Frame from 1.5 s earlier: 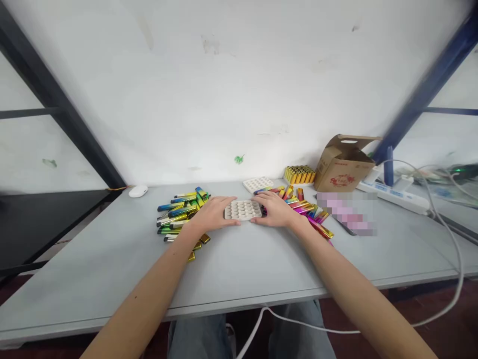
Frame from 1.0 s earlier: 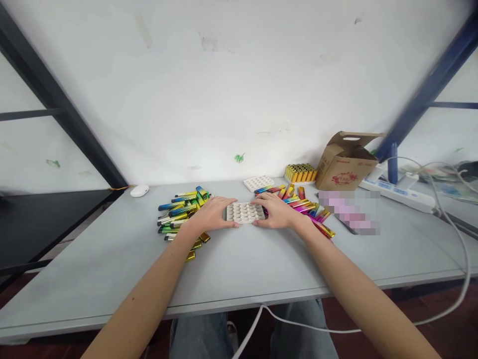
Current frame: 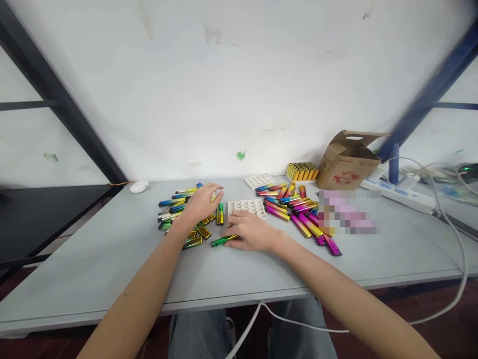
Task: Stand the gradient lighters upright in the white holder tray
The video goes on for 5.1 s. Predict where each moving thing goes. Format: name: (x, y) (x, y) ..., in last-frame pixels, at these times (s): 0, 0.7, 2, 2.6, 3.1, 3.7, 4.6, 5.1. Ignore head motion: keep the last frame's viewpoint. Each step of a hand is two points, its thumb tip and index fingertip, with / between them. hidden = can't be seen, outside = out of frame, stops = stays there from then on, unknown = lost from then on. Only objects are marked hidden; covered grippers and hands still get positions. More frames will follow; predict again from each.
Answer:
green-gold gradient lighter: (223, 240) (265, 191) (270, 188) (265, 191) (264, 191) (264, 194) (242, 190) (230, 189)
left hand: (223, 192)/(225, 189) (242, 224)/(237, 205) (242, 222)/(238, 206) (242, 222)/(237, 205) (241, 222)/(236, 201) (240, 224)/(234, 199) stops
right hand: (226, 248)/(223, 241) (262, 177)/(258, 184) (268, 178)/(272, 192) (262, 184)/(265, 196) (265, 177)/(255, 184) (261, 185)/(248, 180) (241, 189)/(241, 187) (229, 195)/(229, 196)

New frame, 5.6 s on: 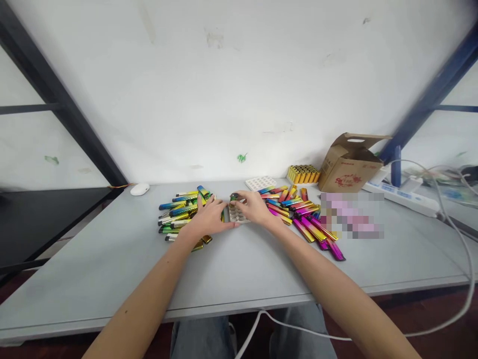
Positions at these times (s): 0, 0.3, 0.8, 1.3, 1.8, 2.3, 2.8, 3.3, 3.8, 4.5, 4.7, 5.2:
green-gold gradient lighter: (223, 215) (223, 215) (222, 216) (211, 184) (241, 190) (235, 191) (226, 192) (224, 193) (228, 197) (232, 203) stops
left hand: (240, 224)/(231, 209) (241, 225)/(225, 214) (227, 231)/(221, 209) (224, 191)/(203, 175) (243, 206)/(233, 176) (241, 199)/(241, 198) (230, 191)/(232, 195) (220, 183)/(231, 187) (221, 182)/(236, 193) (230, 192)/(233, 204) (231, 194)/(234, 205) (234, 197)/(237, 208)
right hand: (233, 201)/(230, 203) (232, 200)/(230, 201) (233, 203)/(233, 198) (242, 194)/(235, 188) (241, 185)/(236, 192) (237, 191)/(236, 187) (259, 175)/(248, 182) (265, 175)/(250, 180) stops

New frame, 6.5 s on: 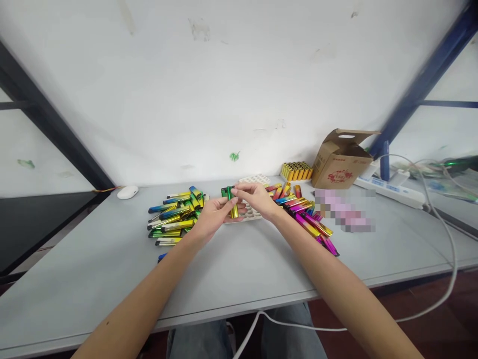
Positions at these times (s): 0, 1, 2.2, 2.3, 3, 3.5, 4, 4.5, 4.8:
white holder tray: (243, 212) (243, 212) (233, 210) stops
green-gold gradient lighter: hidden hidden hidden hidden hidden (194, 200) (199, 202) (206, 179) (227, 181)
left hand: (241, 198)/(243, 203) (238, 220)/(224, 201) (214, 207)/(214, 207) (216, 207)/(216, 205) (212, 200)/(213, 198) (202, 202)/(192, 189) (202, 201)/(203, 204) (192, 179)/(192, 174) (222, 192)/(218, 187)
right hand: (232, 190)/(233, 198) (234, 195)/(230, 192) (232, 219)/(234, 205) (232, 219)/(234, 205) (232, 216)/(234, 204) (232, 217)/(234, 203) (232, 216)/(234, 204) (232, 190)/(229, 201) (231, 183)/(225, 190)

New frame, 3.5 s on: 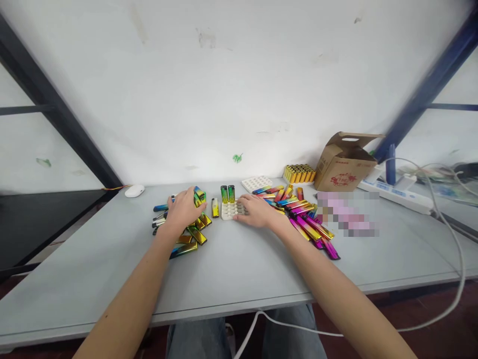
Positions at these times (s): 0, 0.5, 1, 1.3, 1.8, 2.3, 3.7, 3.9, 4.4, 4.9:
green-gold gradient lighter: (198, 199) (202, 201) (209, 179) (229, 182) (230, 190) (217, 194) (225, 205) (226, 207) (230, 210) (235, 205)
left hand: (205, 202)/(196, 189) (205, 201)/(206, 203) (196, 179)/(196, 174) (224, 192)/(221, 187) (237, 197)/(238, 195) (223, 187)/(225, 195) (226, 196)/(228, 206) (228, 196)/(228, 207) (230, 196)/(234, 208) (241, 203)/(245, 203)
right hand: (234, 217)/(237, 204) (234, 217)/(236, 205) (234, 190)/(231, 201) (234, 184)/(228, 190) (243, 179)/(234, 186) (255, 173)/(242, 184) (260, 167)/(246, 181) (258, 168)/(245, 182) (256, 171)/(244, 183) (252, 175)/(243, 184)

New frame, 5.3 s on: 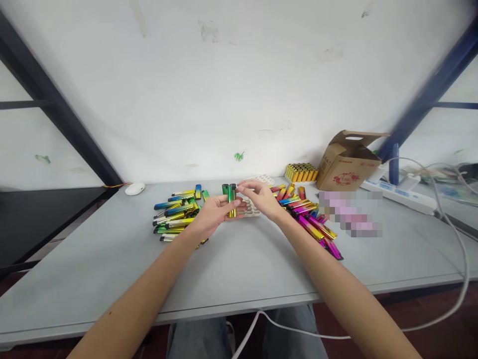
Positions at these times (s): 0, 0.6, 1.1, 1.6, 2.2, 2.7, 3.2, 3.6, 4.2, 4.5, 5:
green-gold gradient lighter: (232, 200) (252, 178) (243, 192) stops
green-gold gradient lighter: (205, 195) (205, 195) hidden hidden (208, 201) (212, 198) (196, 174) (208, 191) (216, 202) (218, 204) (221, 204)
left hand: (243, 201)/(245, 200) (208, 179)/(211, 184) (211, 205)/(212, 198) (211, 207)/(212, 200) (212, 205)/(208, 187) (206, 204)/(207, 194) (196, 183)/(196, 180) (215, 192)/(216, 187) (218, 187)/(220, 203) (221, 190)/(222, 201) (223, 192)/(225, 202)
right hand: (240, 187)/(237, 193) (256, 172)/(258, 174) (244, 190)/(244, 187) (241, 197)/(241, 199) (239, 198)/(240, 194) (239, 197)/(240, 191) (241, 191)/(242, 179) (239, 195)/(241, 183) stops

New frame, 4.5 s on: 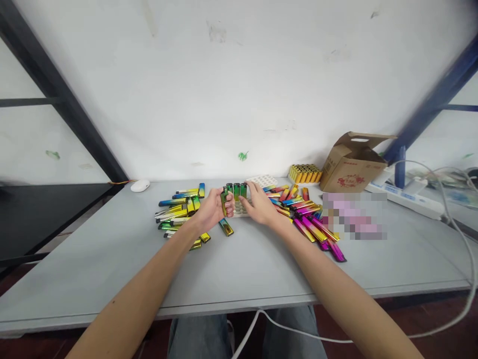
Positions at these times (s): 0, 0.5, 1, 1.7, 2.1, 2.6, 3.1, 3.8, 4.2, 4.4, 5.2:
green-gold gradient lighter: (224, 202) (226, 203) (231, 205) (237, 202) (258, 183) (262, 185) (258, 186) (254, 187) (252, 189) stops
left hand: (225, 189)/(227, 200) (227, 191)/(229, 201) (231, 194)/(238, 199) (246, 200)/(249, 209) (245, 199)/(248, 205) (230, 190)/(234, 194) (226, 189)/(229, 192) (230, 196)/(232, 196) (244, 208)/(247, 209) (243, 206)/(246, 208) (207, 206)/(213, 199)
right hand: (241, 196)/(242, 182) (241, 196)/(242, 182) (247, 188)/(246, 178) (237, 193)/(237, 196) (260, 171)/(258, 178) (264, 176)/(258, 177) (255, 177)/(253, 178) (249, 184)/(249, 181) (247, 186)/(246, 185) (247, 186)/(246, 185) (250, 190)/(246, 188)

